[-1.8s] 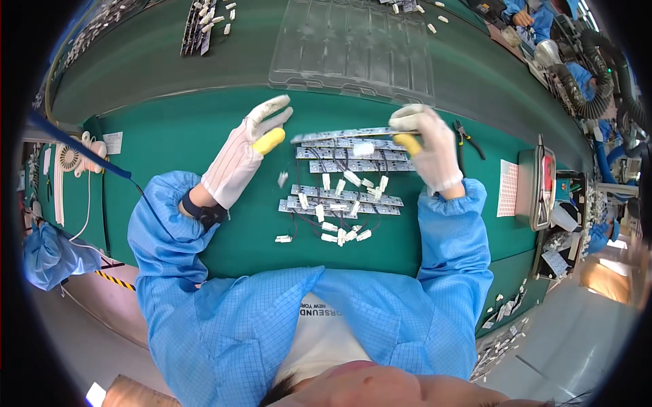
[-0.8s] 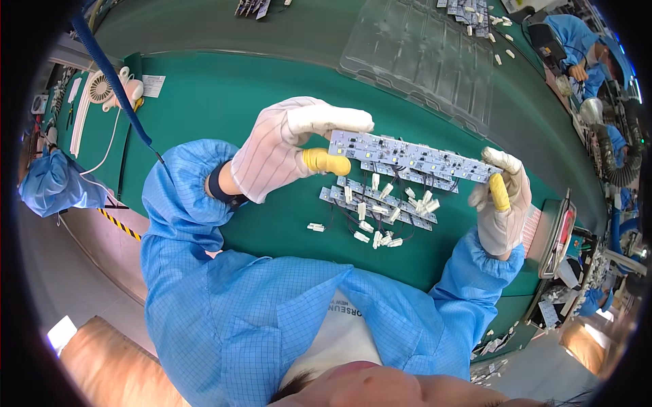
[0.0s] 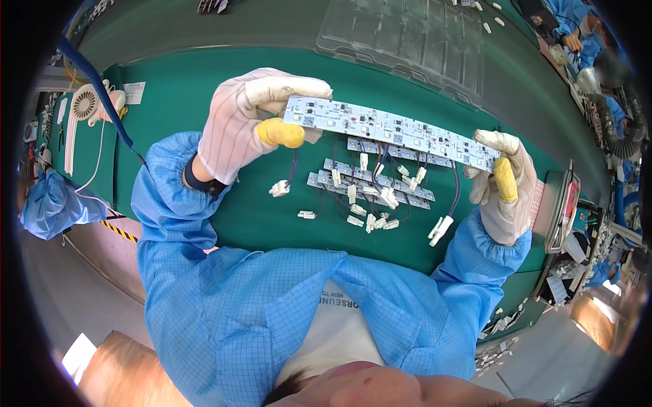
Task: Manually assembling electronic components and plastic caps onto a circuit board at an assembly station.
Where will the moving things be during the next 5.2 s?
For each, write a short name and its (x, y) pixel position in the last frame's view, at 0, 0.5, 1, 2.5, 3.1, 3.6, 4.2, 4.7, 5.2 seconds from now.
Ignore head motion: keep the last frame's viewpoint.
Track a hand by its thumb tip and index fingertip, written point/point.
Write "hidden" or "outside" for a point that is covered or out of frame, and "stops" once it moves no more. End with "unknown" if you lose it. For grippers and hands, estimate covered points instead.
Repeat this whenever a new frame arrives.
long LED circuit board with wired connectors: (395, 129) (401, 135) (406, 129) (387, 123) (386, 119) (388, 120) (392, 114) (387, 105) (351, 88)
left hand: (307, 151)/(318, 92) (283, 131)/(305, 73) (288, 101)/(303, 62) (303, 147)/(316, 82) (294, 145)/(318, 79) (298, 76)/(308, 52) (303, 125)/(324, 79) (285, 83)/(303, 80) (251, 81)/(276, 63)
right hand: (505, 166)/(483, 134) (495, 172)/(477, 140) (508, 192)/(473, 141) (488, 149)/(475, 124) (485, 148)/(471, 121) (486, 195)/(463, 133) (492, 138)/(467, 111) (467, 123)/(454, 132) (443, 112)/(437, 111)

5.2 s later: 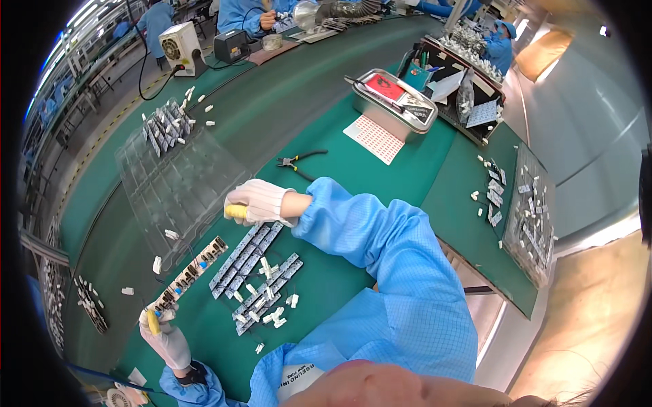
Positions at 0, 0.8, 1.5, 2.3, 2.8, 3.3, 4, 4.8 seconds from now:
long LED circuit board with wired connectors: (188, 275) (191, 280) (184, 280) (188, 279) (189, 275) (186, 283) (197, 275) (170, 290)
left hand: (151, 325)/(157, 302) (151, 332)/(156, 302) (147, 332)/(147, 308) (149, 328)/(153, 310) (154, 316)/(161, 299) (174, 315)/(181, 303) (169, 305)/(169, 290) (154, 311)/(174, 293)
right hand: (231, 218)/(232, 219) (247, 227)/(238, 221) (219, 221)/(203, 197) (215, 238)/(225, 247) (230, 236)/(227, 231) (225, 212)/(236, 223) (224, 244)/(229, 244) (224, 215)/(232, 224)

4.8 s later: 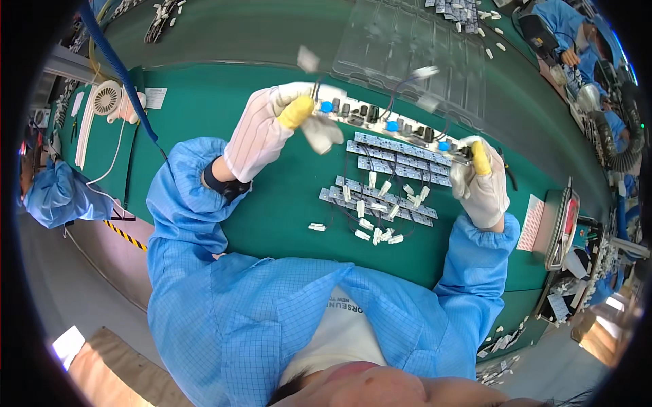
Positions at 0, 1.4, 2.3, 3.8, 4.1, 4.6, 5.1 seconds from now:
long LED circuit board with wired connectors: (387, 122) (234, 91) stops
long LED circuit board with wired connectors: (402, 149) (369, 151) (401, 152) (411, 151) (409, 147) (391, 148) (396, 135)
left hand: (313, 96)/(342, 108) (344, 126)/(368, 135) (333, 165)/(346, 120) (316, 109)/(326, 86) (310, 120)/(321, 82) (323, 170)/(340, 116) (323, 125)/(331, 86)
right hand: (480, 147)/(457, 147) (409, 182)/(426, 151) (484, 163)/(474, 148) (476, 198)/(465, 165) (489, 185)/(471, 151) (480, 159)/(469, 143) (482, 174)/(472, 148)

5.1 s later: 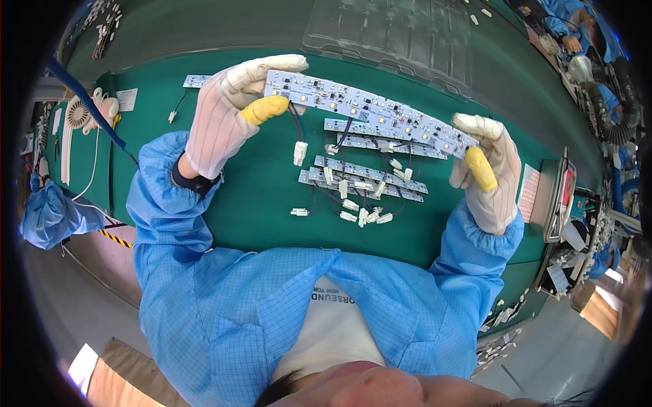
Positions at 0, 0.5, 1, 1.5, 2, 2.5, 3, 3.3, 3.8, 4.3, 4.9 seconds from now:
long LED circuit board with wired connectors: (374, 109) (377, 115) (361, 114) (384, 119) (381, 113) (352, 103) (380, 108) (378, 104) (324, 98) (234, 75) (234, 75)
long LED circuit board with wired connectors: (372, 130) (372, 130) (372, 130) (372, 130) (372, 130) (372, 130) (372, 130) (372, 130) (372, 130) (369, 112) (367, 115)
left hand: (290, 106)/(298, 62) (282, 92)/(289, 54) (287, 132)/(303, 76) (278, 81)/(292, 60) (264, 80)/(272, 49) (285, 118)/(302, 77) (270, 82)/(283, 69) (265, 81)/(283, 70) (252, 74)/(270, 65) (250, 76)/(275, 46) (309, 145)/(321, 89)
right hand: (476, 149)/(462, 120) (464, 162)/(457, 128) (465, 131)/(453, 113) (466, 176)/(446, 131) (471, 157)/(451, 117) (485, 127)/(452, 93) (483, 142)/(448, 133) (474, 121)/(447, 133) (432, 152)/(431, 113) (442, 140)/(440, 123) (462, 140)/(452, 114)

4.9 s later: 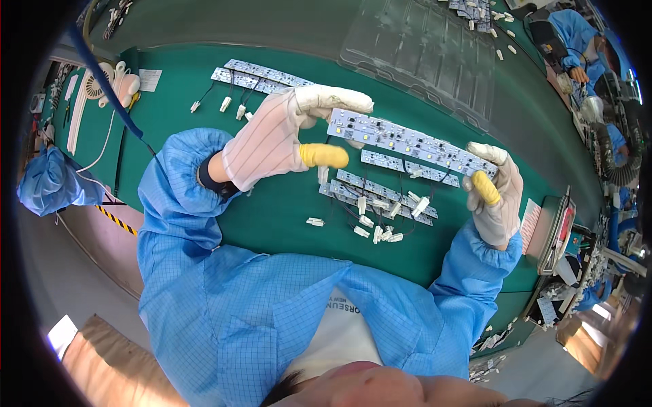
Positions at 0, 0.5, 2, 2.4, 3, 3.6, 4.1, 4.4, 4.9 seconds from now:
long LED circuit board with wired connectors: (413, 142) (413, 148) (412, 148) (410, 139) (409, 139) (417, 142) (403, 143) (411, 126) (416, 130)
left hand: (343, 158)/(362, 106) (337, 152)/(353, 107) (331, 154)/(347, 110) (325, 111)/(334, 77) (332, 136)/(347, 97) (314, 90)/(322, 64) (320, 165)/(344, 100) (329, 104)/(347, 90) (312, 78)/(330, 74)
right hand: (481, 172)/(473, 147) (497, 176)/(484, 151) (496, 174)/(481, 145) (486, 187)/(475, 156) (494, 178)/(479, 148) (498, 210)/(473, 153) (485, 155)/(466, 133) (499, 167)/(466, 144) (495, 171)/(465, 161)

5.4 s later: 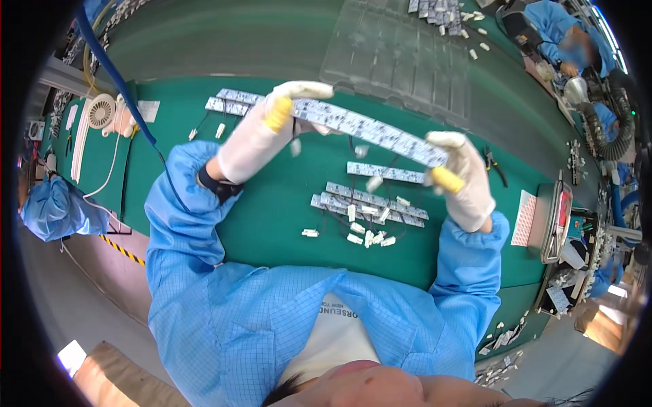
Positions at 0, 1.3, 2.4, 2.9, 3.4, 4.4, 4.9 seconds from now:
long LED circuit board with wired connectors: (369, 129) (319, 101) stops
long LED circuit board with wired connectors: (389, 173) (392, 148) (390, 151) (394, 154) (402, 149) (390, 141) (383, 138)
left hand: (300, 99)/(329, 93) (334, 161)/(343, 112) (320, 154)/(328, 111) (304, 145)/(317, 102) (310, 117)/(321, 96) (325, 143)/(335, 105) (318, 137)/(324, 100)
right hand: (431, 170)/(431, 137) (466, 156)/(456, 143) (478, 170)/(464, 155) (471, 184)/(464, 155) (478, 189)/(460, 159) (475, 171)/(460, 149) (468, 160)/(453, 143)

